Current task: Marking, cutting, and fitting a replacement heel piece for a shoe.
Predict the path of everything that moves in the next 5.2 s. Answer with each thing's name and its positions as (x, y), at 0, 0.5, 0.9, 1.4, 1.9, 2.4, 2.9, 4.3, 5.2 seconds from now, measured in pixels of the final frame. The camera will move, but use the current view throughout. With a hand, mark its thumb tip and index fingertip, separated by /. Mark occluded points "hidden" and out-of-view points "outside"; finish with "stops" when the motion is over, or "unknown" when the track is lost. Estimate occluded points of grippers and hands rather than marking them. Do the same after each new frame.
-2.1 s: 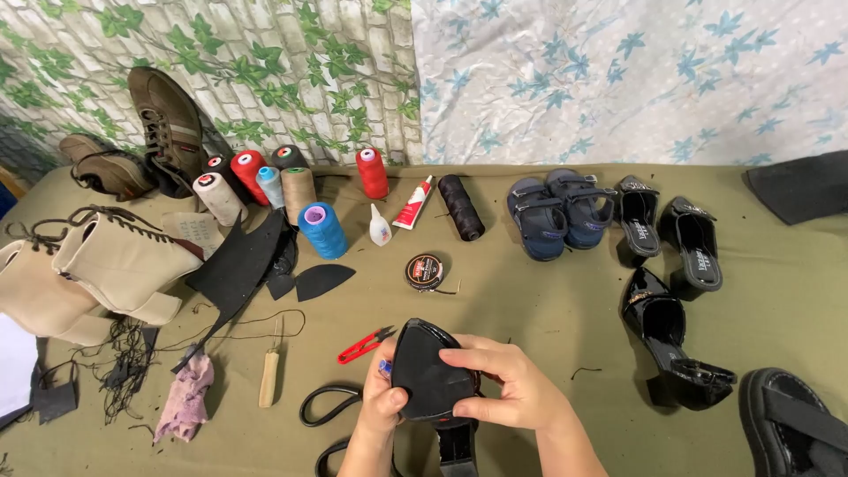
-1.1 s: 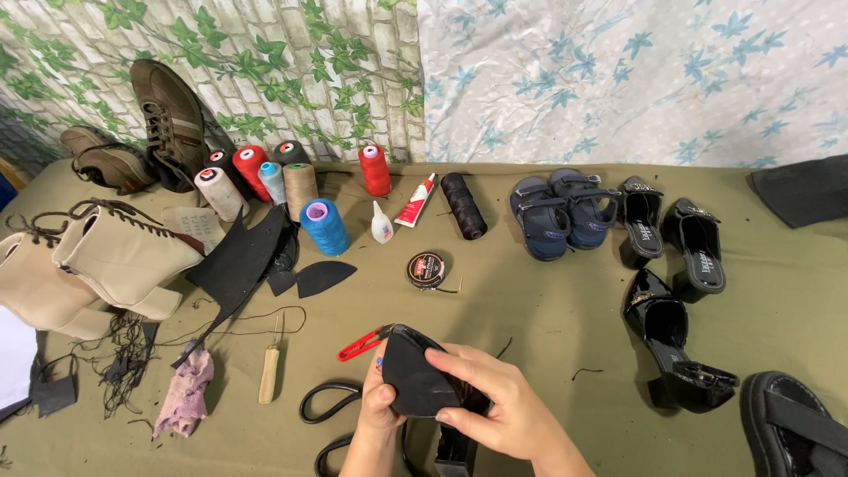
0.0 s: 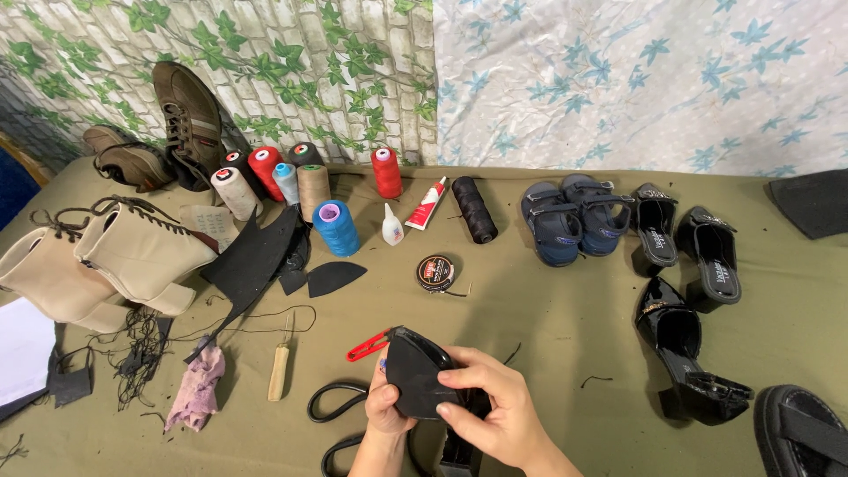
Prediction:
black patent high-heeled shoe with ankle strap: (450, 421) (448, 402) (450, 400) (484, 385) (495, 387) (477, 395) (471, 423) (456, 429) (511, 381)
pointed black rubber sole piece: (419, 380) (438, 352) (443, 347) (500, 363) (511, 375) (495, 375) (484, 391) (458, 401) (541, 373)
blue and clear ballpoint pen: (384, 364) (398, 354) (403, 353) (465, 401) (492, 421) (451, 400) (434, 378) (419, 370) hidden
left hand: (394, 386)/(412, 351) (416, 364)/(420, 353) (423, 361)/(427, 346) (497, 395)/(479, 386) (515, 406)/(496, 374) (478, 402)/(472, 365) (455, 396)/(459, 372) (426, 393)/(434, 371) (536, 410)/(545, 394)
right hand: (439, 405)/(441, 381) (467, 357)/(451, 334) (471, 349)/(452, 320) (514, 327)/(502, 345) (514, 325)/(481, 351) (503, 322)/(495, 356) (494, 339)/(514, 371) (472, 376)/(482, 380) (535, 323)/(526, 372)

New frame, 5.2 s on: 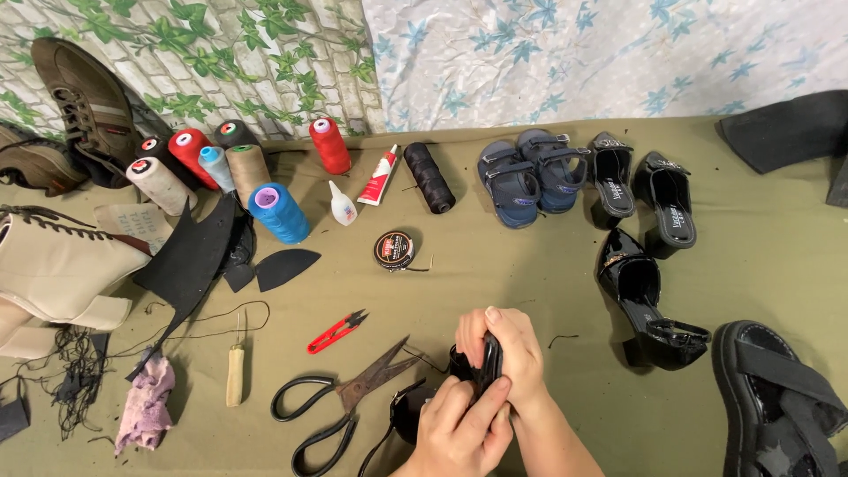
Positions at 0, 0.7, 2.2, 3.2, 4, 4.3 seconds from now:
black patent high-heeled shoe with ankle strap: (466, 374) (449, 370) (446, 378) stops
pointed black rubber sole piece: (497, 360) (493, 357) (480, 365) (479, 363) (483, 355) (482, 353)
blue and clear ballpoint pen: hidden (440, 396) (454, 387) (461, 392) (455, 404) (453, 403)
left hand: (496, 398)/(502, 382) (417, 450)/(411, 426) (421, 455)/(440, 434) (452, 433)/(453, 443) (437, 449)/(438, 448) (418, 451)/(436, 450)
right hand: (485, 309)/(481, 362) (477, 291)/(477, 341) (468, 299)/(467, 353) (469, 299)/(467, 348) stops

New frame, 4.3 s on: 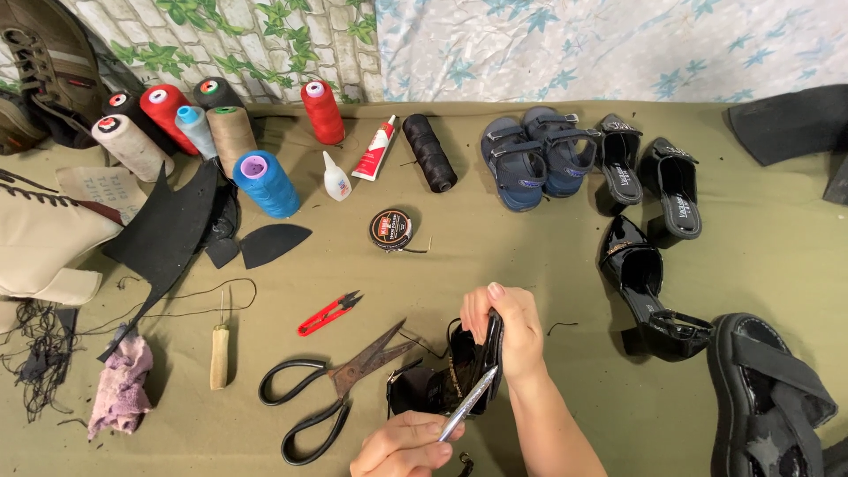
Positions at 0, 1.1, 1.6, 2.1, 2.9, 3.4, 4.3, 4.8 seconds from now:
black patent high-heeled shoe with ankle strap: (457, 375) (453, 372) (456, 370) (465, 360) (477, 338) (491, 339) (451, 315) (496, 262)
pointed black rubber sole piece: (498, 350) (503, 348) (502, 345) (504, 330) (493, 326) (524, 310) (544, 305) (585, 337)
blue and clear ballpoint pen: (468, 404) (466, 402) (466, 405) (426, 447) (478, 382) (482, 369) (454, 350) (461, 289)
left hand: (432, 456)/(449, 453) (440, 442)/(442, 447) (427, 448)/(442, 449) (442, 410)/(438, 428) (493, 361)/(469, 376) (506, 373)/(475, 316) (447, 355)/(447, 295) (512, 283)/(552, 261)
right hand: (489, 285)/(482, 337) (490, 280)/(483, 331) (489, 278)/(485, 328) (501, 259)/(494, 309) (504, 261)/(484, 312) (521, 261)/(499, 287) (587, 257)/(566, 283) (665, 291)/(628, 315)

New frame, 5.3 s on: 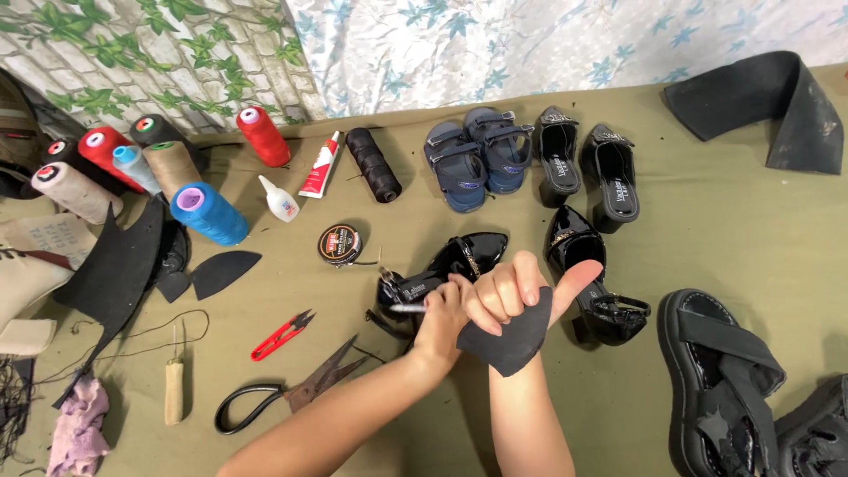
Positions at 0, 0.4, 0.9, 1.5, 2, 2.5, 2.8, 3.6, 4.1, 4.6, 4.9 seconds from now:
black patent high-heeled shoe with ankle strap: (437, 274) (441, 277) (441, 277) (442, 277) (524, 271) stops
pointed black rubber sole piece: (509, 337) (426, 403) (393, 386) (398, 379) (398, 379) (398, 379) (404, 372) (407, 368) (391, 404) (395, 378) (418, 389)
blue and clear ballpoint pen: (421, 309) outside outside (312, 470) outside (402, 460) (483, 402) (419, 297) (407, 346) (449, 303) (464, 341)
thin black rubber offcut strip: (377, 341) (377, 341) (377, 341) (377, 341) (377, 341) (377, 341) (377, 341) (389, 338) (389, 344) (429, 258) (429, 258)
left hand: (452, 305)/(454, 288) outside/(344, 453) outside (291, 448)/(313, 454) (280, 442)/(301, 454) (408, 458)/(410, 451) (416, 406)/(393, 354) (383, 382)/(404, 363) (364, 388)/(373, 389) (361, 371)/(370, 349) (415, 421)/(401, 351)
right hand: (556, 282)/(542, 301) (402, 371)/(389, 371) (384, 358)/(370, 358) (381, 319)/(391, 305) (531, 332)/(529, 311) outside (446, 415)/(452, 420) (393, 292)/(384, 289) (393, 332)/(385, 337) (437, 277)/(422, 275) (445, 323)/(425, 322)

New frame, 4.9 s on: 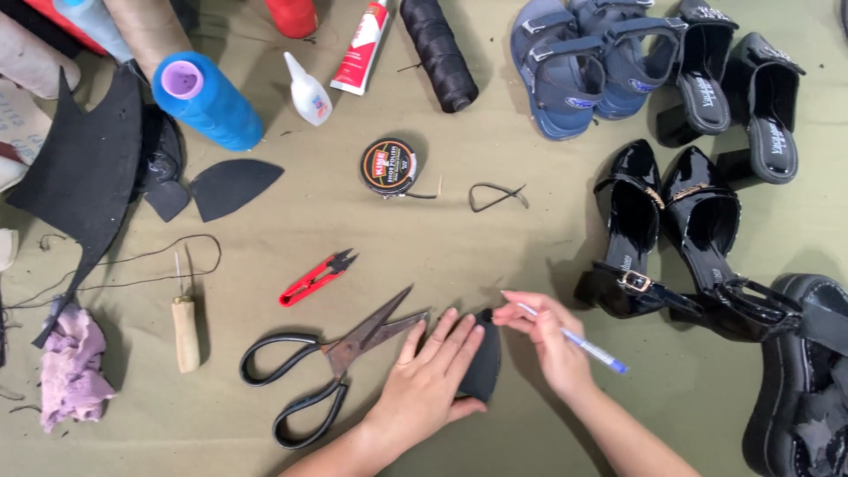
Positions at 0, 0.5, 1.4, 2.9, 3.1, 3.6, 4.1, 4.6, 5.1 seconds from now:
pointed black rubber sole piece: (480, 360) (472, 326) stops
blue and clear ballpoint pen: (567, 333) (582, 317) (534, 303) (523, 316) (524, 314) (524, 314) (530, 317) stops
left hand: (484, 406)/(477, 330) (477, 376)/(457, 285) (488, 369)/(463, 281) (488, 348)/(461, 273) stops
right hand: (547, 308)/(508, 295) (551, 293)/(530, 287) (493, 286)/(496, 281) (490, 300)/(497, 298) (490, 297)/(497, 296) (489, 298)/(496, 296) (494, 299)/(504, 305) stops

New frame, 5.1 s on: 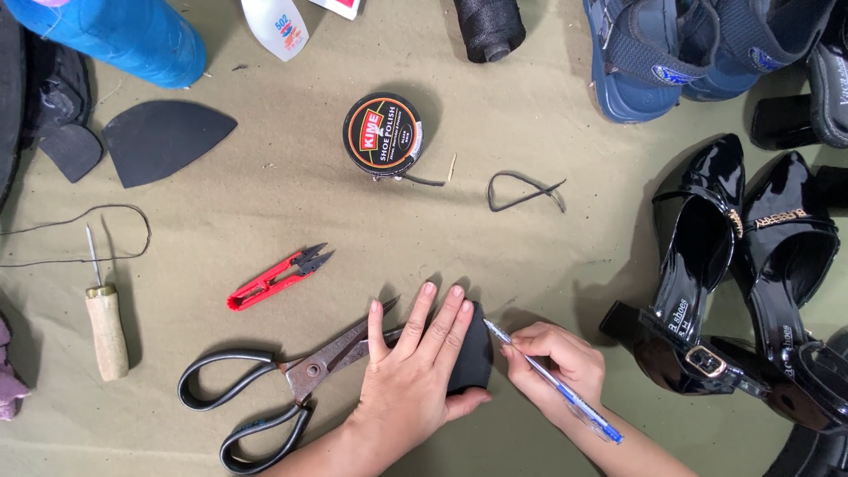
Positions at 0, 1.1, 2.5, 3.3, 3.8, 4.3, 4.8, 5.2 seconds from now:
blue and clear ballpoint pen: (553, 380) (548, 375) (555, 377) (558, 380) (560, 383) (563, 389) (568, 392) (570, 395)
right hand: (506, 344)/(517, 356) (506, 342)/(513, 349) (509, 345)/(517, 357) (509, 347)/(521, 359) (510, 351)/(522, 362) (512, 354)/(525, 369) (513, 358)/(529, 372) (514, 362)/(534, 375)

